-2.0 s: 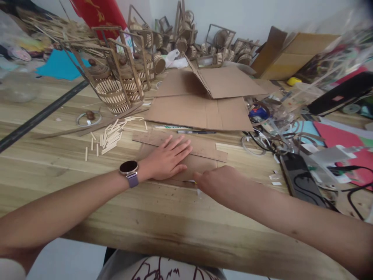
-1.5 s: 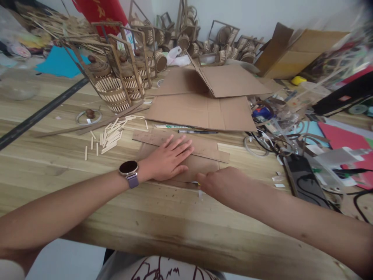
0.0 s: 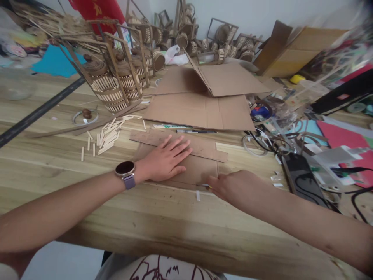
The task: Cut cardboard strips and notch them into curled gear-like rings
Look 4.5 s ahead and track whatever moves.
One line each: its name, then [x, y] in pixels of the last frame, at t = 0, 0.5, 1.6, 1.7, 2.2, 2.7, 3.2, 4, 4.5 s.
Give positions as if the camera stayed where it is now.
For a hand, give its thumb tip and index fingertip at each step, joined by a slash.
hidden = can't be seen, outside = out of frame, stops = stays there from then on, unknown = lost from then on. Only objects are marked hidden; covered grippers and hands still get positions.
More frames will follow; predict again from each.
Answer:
yellow and black utility knife: [211, 187] [218, 189] [234, 193] [235, 194] [239, 195] [242, 194] [230, 184] [194, 182] [189, 183]
small rectangular cardboard sheet: [177, 163] [177, 163] [177, 163] [177, 163] [177, 163] [176, 162] [188, 164] stops
long cardboard strip: [180, 148] [180, 148] [180, 148] [180, 148] [180, 148] [179, 146] [189, 146] stops
right hand: [221, 185]/[217, 187] [226, 186]/[217, 185] [239, 191]/[240, 194] [238, 191]/[240, 194] [239, 193]/[241, 194] [240, 193]/[245, 197] [224, 186]/[230, 187] [193, 184]/[196, 183] [205, 176]/[199, 184]

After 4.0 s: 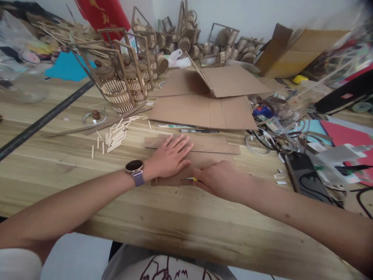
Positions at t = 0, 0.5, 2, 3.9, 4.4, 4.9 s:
yellow and black utility knife: [198, 180] [193, 180] [226, 180] hidden [192, 180] [209, 175]
right hand: [197, 181]/[200, 180] [208, 173]/[203, 181] [225, 179]/[224, 180] unknown

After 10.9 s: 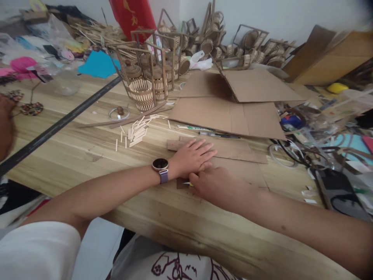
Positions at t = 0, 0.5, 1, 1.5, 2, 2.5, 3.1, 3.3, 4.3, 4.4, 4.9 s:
yellow and black utility knife: [192, 184] [190, 184] [199, 185] [243, 148] [240, 150] stops
small rectangular cardboard sheet: [219, 168] [219, 168] [219, 168] [219, 168] [222, 170] [227, 177] [223, 176] [223, 175] [221, 169] [221, 168] [218, 167]
long cardboard strip: [218, 152] [218, 152] [218, 152] [218, 152] [219, 153] [224, 158] [222, 157] [222, 157] [224, 156] [224, 155] [222, 152]
left hand: [212, 164]/[215, 151] [211, 165]/[216, 152] [211, 164]/[214, 152] [208, 163]/[207, 155] [200, 180]/[196, 171] [183, 185]/[187, 174] [178, 190]/[189, 177] [171, 182]/[189, 170] [177, 173]/[193, 171] [178, 173]/[194, 171] [194, 185]/[194, 167]
right hand: [200, 181]/[201, 182] [204, 182]/[200, 184] [213, 180]/[205, 179] [233, 150]/[230, 138] [266, 180]/[259, 173] [269, 187]/[263, 177] [261, 201]/[257, 184] [260, 200]/[254, 185] [275, 193]/[253, 176] stops

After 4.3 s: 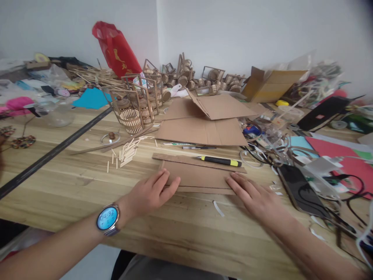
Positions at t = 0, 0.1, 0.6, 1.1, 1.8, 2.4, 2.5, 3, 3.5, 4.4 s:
small rectangular cardboard sheet: [199, 174] [199, 173] [198, 174] [197, 174] [197, 176] [196, 181] stops
black smartphone: [302, 190] [302, 190] [302, 190] [302, 190] [302, 190] [302, 190] [297, 183] [298, 183] [314, 183] [311, 179]
left hand: [164, 184]/[177, 179] [164, 184]/[178, 179] [178, 191]/[178, 176] [174, 189]/[175, 177] [164, 190]/[175, 180] [159, 197]/[178, 190] [159, 196]/[178, 190] [157, 198]/[179, 189] stops
right hand: [245, 189]/[226, 178] [245, 188]/[226, 177] [243, 189]/[226, 180] [242, 192]/[225, 179] [238, 196]/[225, 184] [276, 184]/[280, 183] [286, 185]/[303, 196] [291, 177]/[300, 179] [316, 184]/[312, 178] [327, 176]/[301, 168]

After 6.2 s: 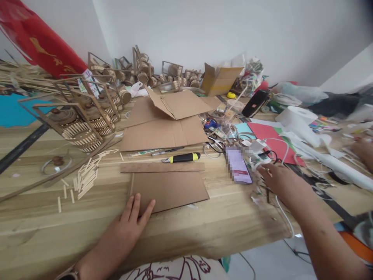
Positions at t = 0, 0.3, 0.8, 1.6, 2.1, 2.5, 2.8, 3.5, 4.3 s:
yellow and black utility knife: [182, 158] [182, 158] [182, 158] [180, 157] [187, 154] [218, 185] [221, 198] [222, 203] [217, 202]
left hand: [130, 218]/[155, 203] [128, 217]/[157, 203] [126, 216]/[151, 201] [128, 217]/[151, 204] [130, 216]/[151, 203] [143, 209]/[151, 198] [149, 207]/[157, 196] stops
right hand: [251, 171]/[255, 170] [202, 205]/[196, 188] [195, 198]/[192, 190] [186, 163]/[185, 158] [192, 155]/[190, 154] [221, 187]/[216, 184] [225, 200]/[221, 202] [221, 197]/[219, 210] [221, 207]/[215, 210]

